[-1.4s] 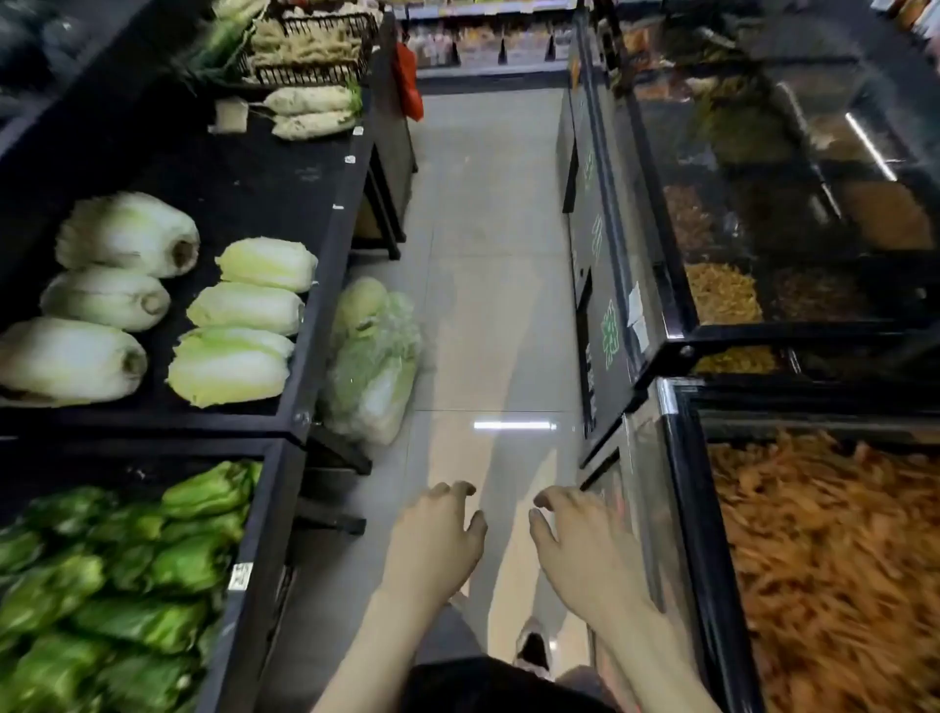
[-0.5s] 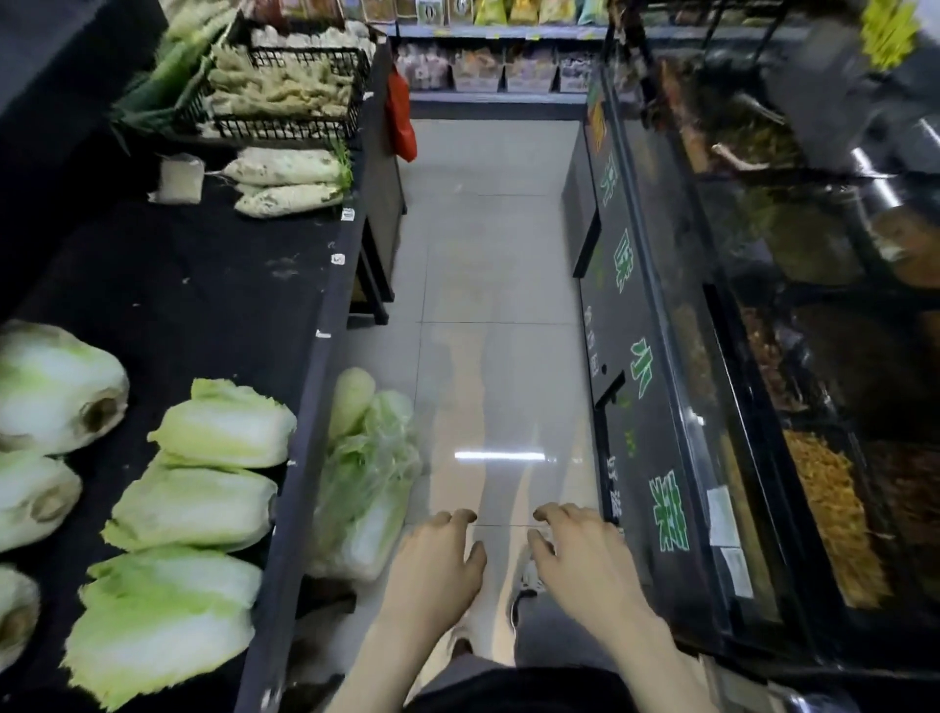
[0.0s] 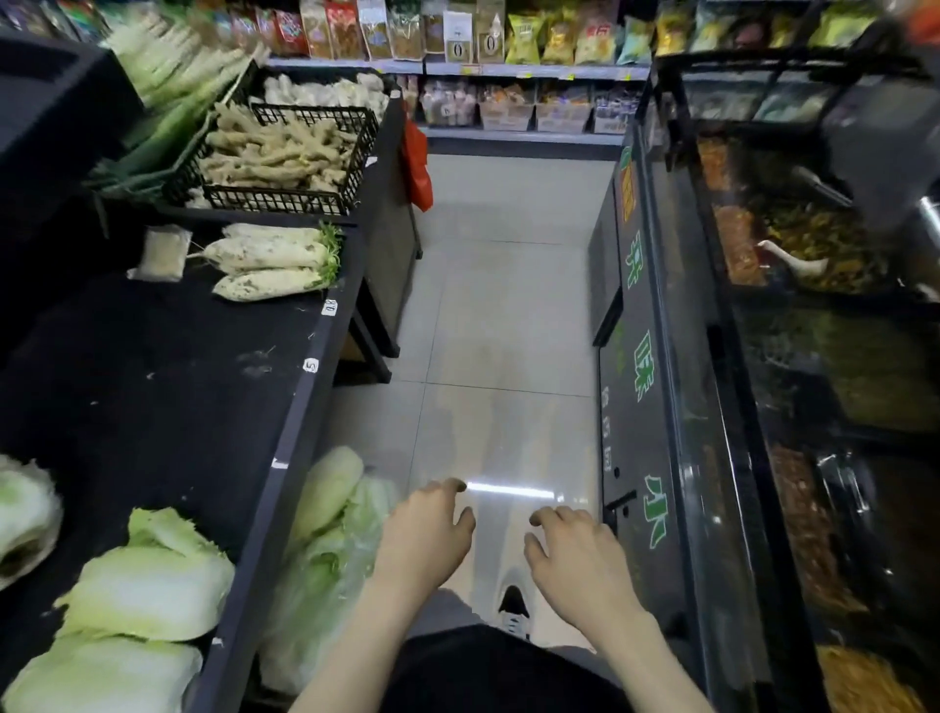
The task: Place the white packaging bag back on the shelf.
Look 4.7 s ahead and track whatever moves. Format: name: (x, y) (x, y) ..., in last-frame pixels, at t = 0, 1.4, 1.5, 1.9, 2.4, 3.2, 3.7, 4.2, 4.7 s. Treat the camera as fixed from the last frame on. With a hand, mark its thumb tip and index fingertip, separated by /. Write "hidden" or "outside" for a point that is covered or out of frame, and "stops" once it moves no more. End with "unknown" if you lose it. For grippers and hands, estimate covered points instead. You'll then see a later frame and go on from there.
left hand: (467, 505)/(462, 482) (504, 109)/(501, 112) (505, 96)/(503, 100) (488, 65)/(486, 69) (482, 16)/(481, 21) outside outside (443, 18)/(444, 20) (448, 31)/(444, 29)
right hand: (533, 530)/(534, 516) (544, 115)/(546, 124) (543, 103)/(544, 114) (519, 56)/(520, 66) (513, 15)/(515, 25) outside outside (482, 17)/(484, 20) (488, 45)/(506, 42)

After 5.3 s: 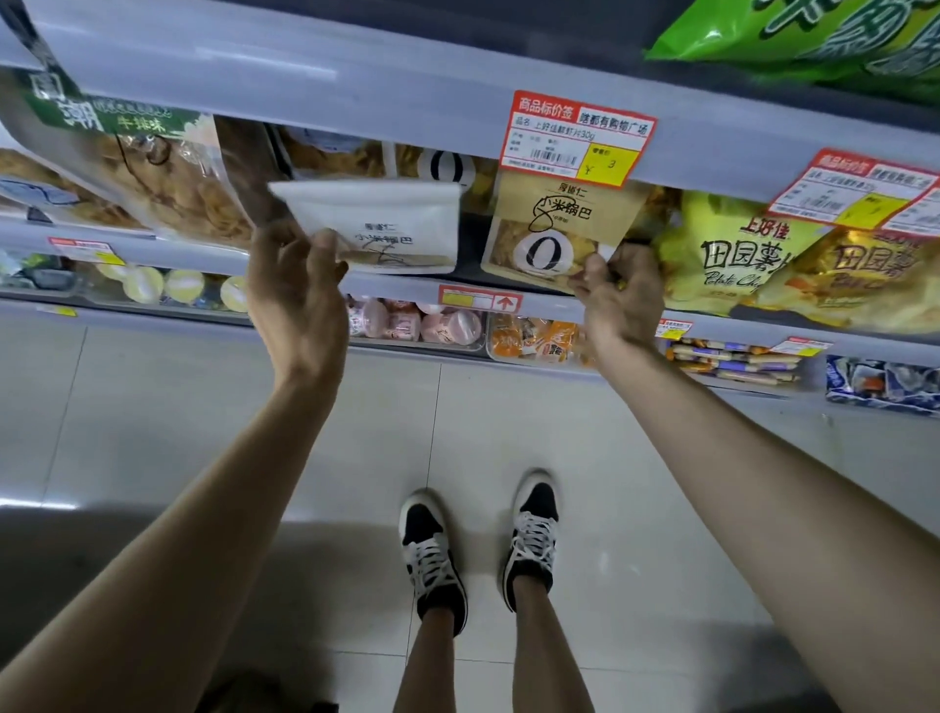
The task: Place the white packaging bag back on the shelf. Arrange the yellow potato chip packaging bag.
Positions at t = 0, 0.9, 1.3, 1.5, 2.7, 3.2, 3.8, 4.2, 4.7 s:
white snack pouch: (374, 228) (391, 275) (563, 254) (587, 234) (569, 242) (574, 234) (558, 230) (549, 224) (549, 224)
brown kraft snack pouch: (558, 232) (411, 204) stops
left hand: (323, 239)/(316, 247) (326, 292)/(323, 295) (502, 254)/(493, 261) (534, 215)/(521, 224) (538, 322)/(513, 268) (528, 318)/(535, 239) (509, 298)/(502, 215) (560, 321)/(542, 264) (713, 354)/(666, 288)
right hand: (593, 251)/(600, 256) (509, 312)/(510, 288) (589, 305)/(592, 302) (619, 272)/(620, 258) (605, 313)/(618, 262) (578, 335)/(618, 241) (582, 319)/(609, 228) (609, 320)/(617, 251) (800, 353)/(791, 320)

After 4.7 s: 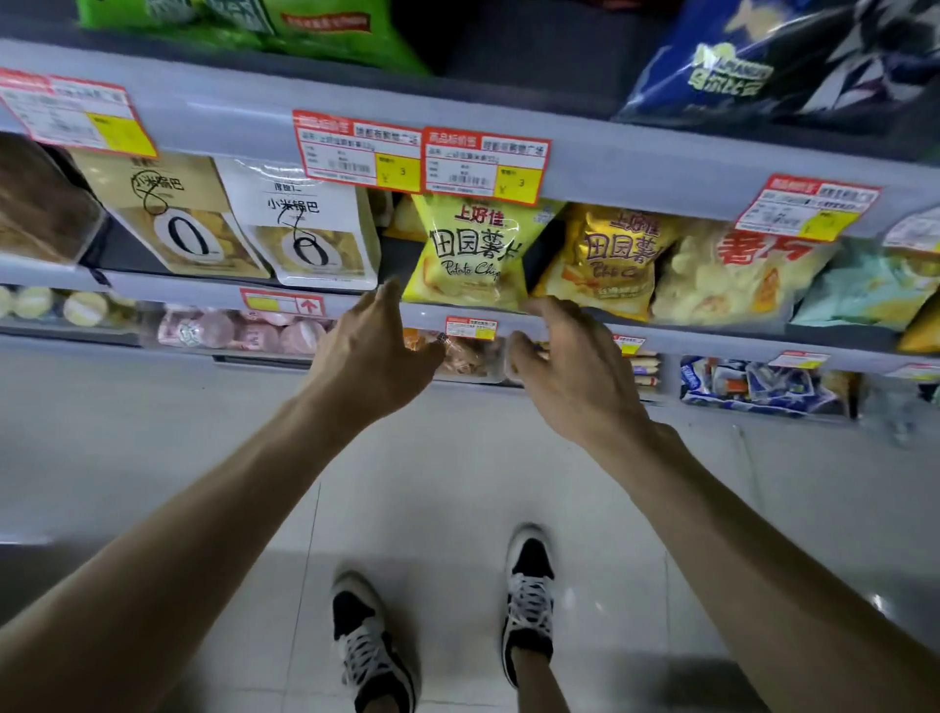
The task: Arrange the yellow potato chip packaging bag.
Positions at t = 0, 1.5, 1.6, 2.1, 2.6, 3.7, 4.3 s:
lime green potato chip bag: (473, 250) (360, 348) (362, 345) (526, 331) (591, 257) (558, 278) (558, 278)
yellow potato chip bag: (609, 260) (461, 236) (453, 233) (449, 242) stops
left hand: (442, 339)/(403, 277) (406, 377)/(338, 347) (402, 373)/(334, 338) (563, 356)/(495, 326) (619, 294)/(557, 236) (570, 388)/(564, 363) (754, 416)/(742, 385)
right hand: (517, 334)/(523, 304) (466, 294)/(501, 240) (458, 291)/(490, 244) (590, 371)/(593, 345) (609, 296)/(643, 254) (646, 369)/(657, 334) (869, 417)/(876, 388)

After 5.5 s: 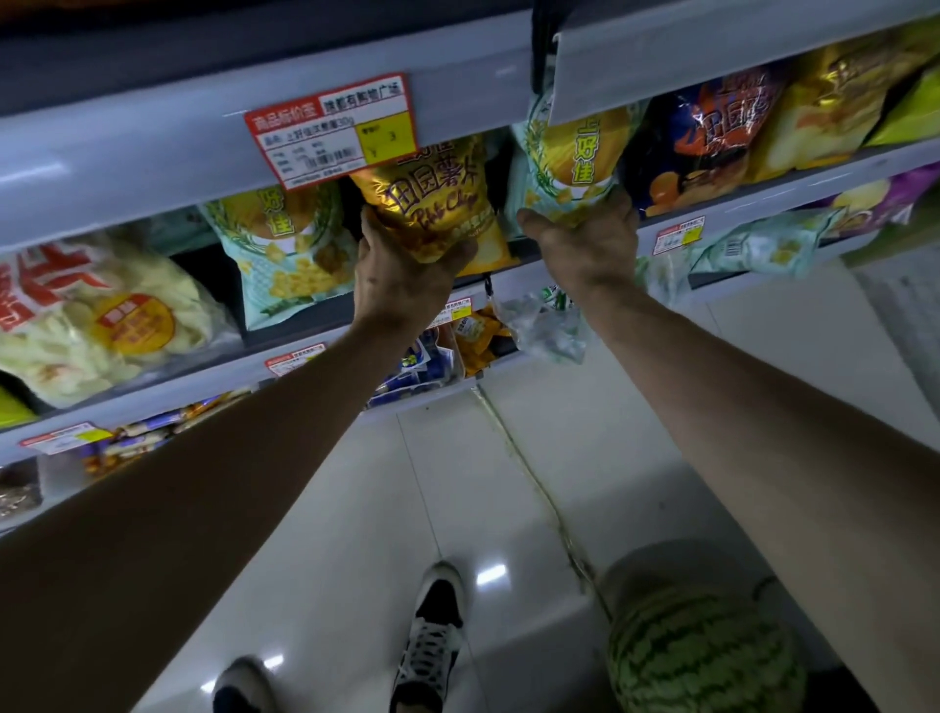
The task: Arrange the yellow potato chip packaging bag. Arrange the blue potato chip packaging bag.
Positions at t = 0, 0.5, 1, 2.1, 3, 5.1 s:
yellow potato chip bag: (436, 206) (403, 252) (367, 302) (523, 263) (571, 180) (541, 199)
teal corn snack bag: (576, 154) (580, 154) (515, 186) (415, 244) stops
right hand: (522, 208)/(614, 184) (518, 187)/(614, 158) (492, 234)/(553, 185) (558, 329)/(574, 284) (600, 227)/(640, 165) (795, 119)/(837, 106)

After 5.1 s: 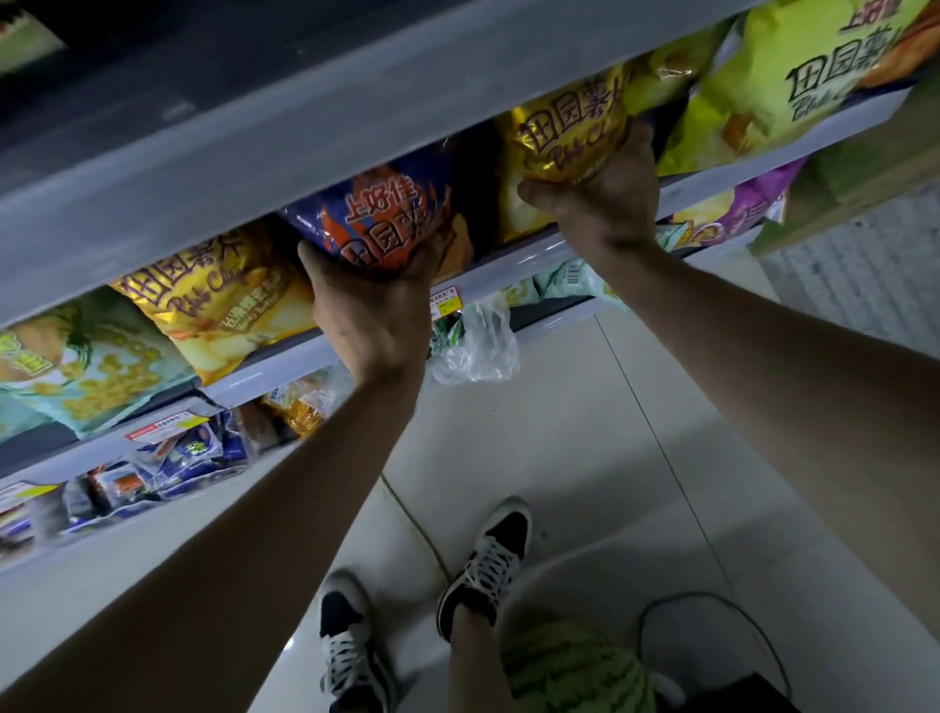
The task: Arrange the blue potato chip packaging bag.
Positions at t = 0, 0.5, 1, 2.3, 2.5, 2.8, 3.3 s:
blue potato chip bag: hidden hidden (352, 358) (592, 159) (594, 130) (579, 133) (575, 138)
yellow potato chip bag: (566, 147) (489, 182) (406, 219) (384, 231) stops

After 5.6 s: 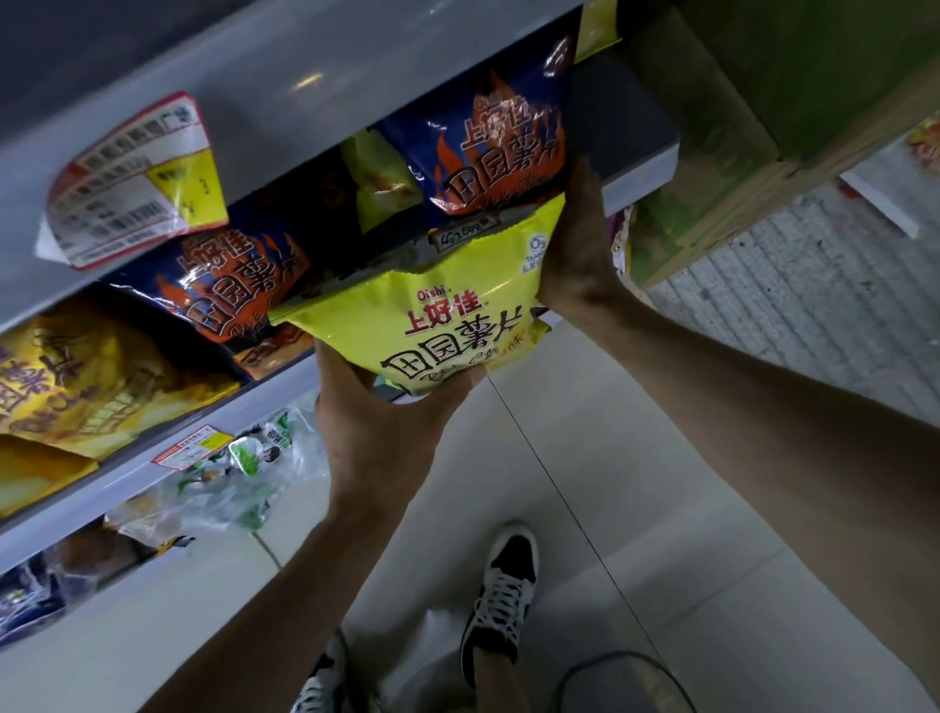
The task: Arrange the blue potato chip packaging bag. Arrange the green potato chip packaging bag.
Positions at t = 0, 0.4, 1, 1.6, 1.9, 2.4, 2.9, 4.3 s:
lime green potato chip bag: (433, 312) (437, 350) (685, 183) (692, 25) (688, 16) (660, 67) stops
left hand: (475, 378)/(380, 324) (471, 409)/(377, 353) (678, 272)/(597, 212) (656, 149)/(583, 90) (634, 164)/(571, 72) (639, 197)/(578, 130) (616, 365)/(585, 325) unknown

